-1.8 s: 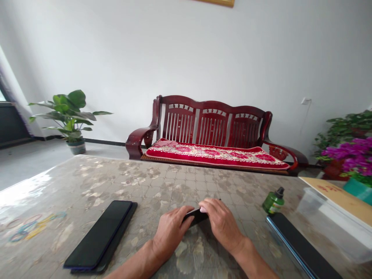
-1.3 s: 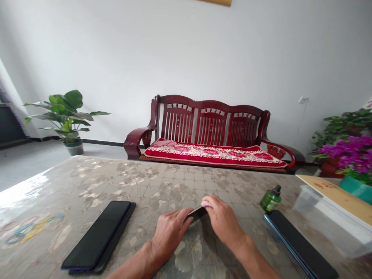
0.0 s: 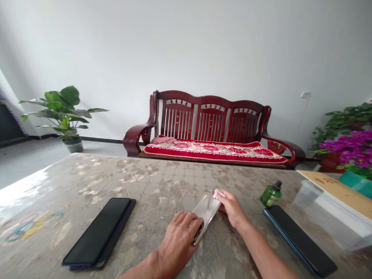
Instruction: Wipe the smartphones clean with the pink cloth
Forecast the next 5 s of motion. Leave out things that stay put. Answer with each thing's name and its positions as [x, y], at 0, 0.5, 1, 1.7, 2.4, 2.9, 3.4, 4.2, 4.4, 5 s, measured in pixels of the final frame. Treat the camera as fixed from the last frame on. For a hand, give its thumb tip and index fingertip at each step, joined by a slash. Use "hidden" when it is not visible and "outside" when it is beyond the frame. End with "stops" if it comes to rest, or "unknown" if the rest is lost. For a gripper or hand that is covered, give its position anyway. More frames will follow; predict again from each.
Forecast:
rose-silver smartphone: [202, 215] [201, 220] [206, 227] [207, 228] [208, 232] stops
small pink cloth: [217, 195] [208, 193] [205, 194] [202, 197] [207, 192] [209, 191] stops
left hand: [198, 235]/[204, 225] [206, 263]/[207, 222] [206, 270]/[213, 233] [211, 271]/[211, 235] [211, 270]/[217, 239] [214, 273]/[220, 240] [215, 274]/[219, 240] [215, 273]/[217, 240] [213, 272]/[217, 241] [212, 270]/[218, 240]
right hand: [216, 193]/[213, 194] [209, 195]/[204, 190] [206, 196]/[201, 193] [203, 198]/[197, 195] [206, 195]/[204, 189] [208, 193]/[205, 189] [209, 190]/[206, 187] stops

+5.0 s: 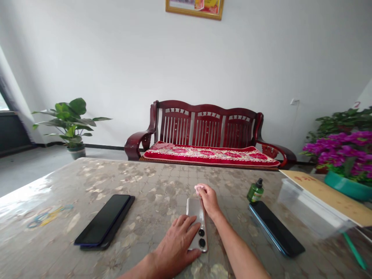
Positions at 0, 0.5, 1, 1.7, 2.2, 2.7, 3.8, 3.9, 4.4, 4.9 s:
small pink cloth: [199, 188] [198, 188] [199, 189] [196, 193] [194, 198] [192, 205] [189, 212] [190, 206] [194, 209] [194, 209]
left hand: [198, 253]/[204, 229] [194, 254]/[203, 227] [191, 253]/[202, 228] [181, 251]/[197, 233] [186, 253]/[197, 233] [189, 253]/[199, 231] [190, 257]/[198, 232] stops
right hand: [198, 187]/[196, 187] [197, 187]/[196, 188] [198, 188]/[196, 188] [197, 193]/[195, 190] [196, 198]/[192, 198] [193, 204]/[191, 209] [192, 209]/[188, 213] [192, 205]/[189, 208] [196, 207]/[194, 212] [197, 206]/[194, 211]

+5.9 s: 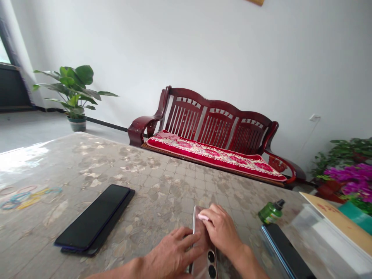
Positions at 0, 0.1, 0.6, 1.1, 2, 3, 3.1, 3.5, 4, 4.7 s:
small pink cloth: [203, 217] [203, 218] [204, 215] [205, 211] [202, 209] [202, 215] [203, 210] [202, 218] [202, 208] [202, 209]

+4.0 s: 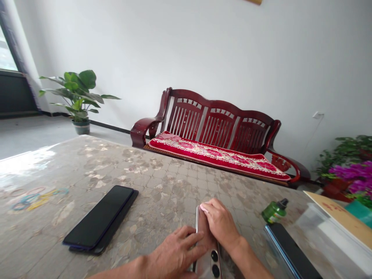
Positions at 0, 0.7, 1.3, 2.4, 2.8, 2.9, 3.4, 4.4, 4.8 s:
small pink cloth: [204, 208] [204, 208] [209, 209] [208, 209] [209, 215] [211, 209] [211, 213] [211, 218] [210, 211]
left hand: outside/[208, 254] outside/[208, 253] outside/[207, 254] [196, 278]/[207, 253] [196, 276]/[208, 251] [195, 276]/[208, 251] [196, 275]/[207, 250] [195, 274]/[208, 252] [194, 268]/[207, 248]
right hand: [206, 209]/[202, 214] [207, 211]/[202, 216] [212, 210]/[206, 214] [212, 211]/[206, 216] [213, 215]/[207, 220] [213, 210]/[208, 217] [214, 214]/[208, 218] [215, 218]/[206, 220] [213, 213]/[205, 216]

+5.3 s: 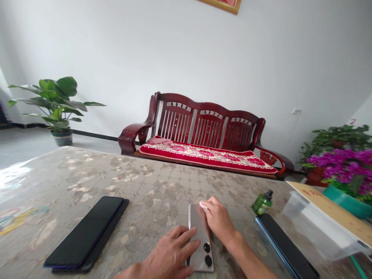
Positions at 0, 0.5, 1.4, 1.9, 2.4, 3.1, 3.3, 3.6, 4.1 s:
small pink cloth: [203, 205] [203, 206] [204, 217] [201, 217] [195, 210] [193, 220] [197, 207] [201, 216] [205, 211]
right hand: [206, 206]/[199, 209] [207, 207]/[199, 209] [207, 217]/[199, 217] [205, 217]/[197, 219] [198, 211]/[194, 217] [197, 219]/[190, 226] [201, 207]/[195, 213] [205, 216]/[198, 219] [208, 211]/[202, 213]

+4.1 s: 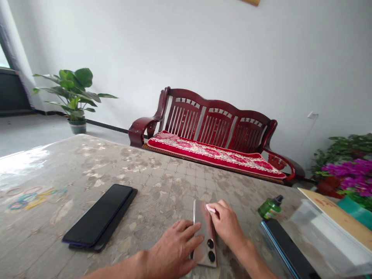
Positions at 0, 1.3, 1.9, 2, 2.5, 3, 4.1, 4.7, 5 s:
small pink cloth: [210, 208] [198, 210] [195, 211] [196, 213] [197, 218] [201, 211] [209, 207] [210, 207] [211, 225]
left hand: [198, 262]/[205, 241] [196, 250]/[206, 241] stops
right hand: [213, 209]/[207, 210] [202, 208]/[195, 212] [199, 210]/[192, 215] [200, 212]/[192, 216] [201, 217]/[194, 222] [206, 212]/[198, 216] [212, 208]/[206, 211] [212, 207]/[206, 210] [213, 225]/[206, 225]

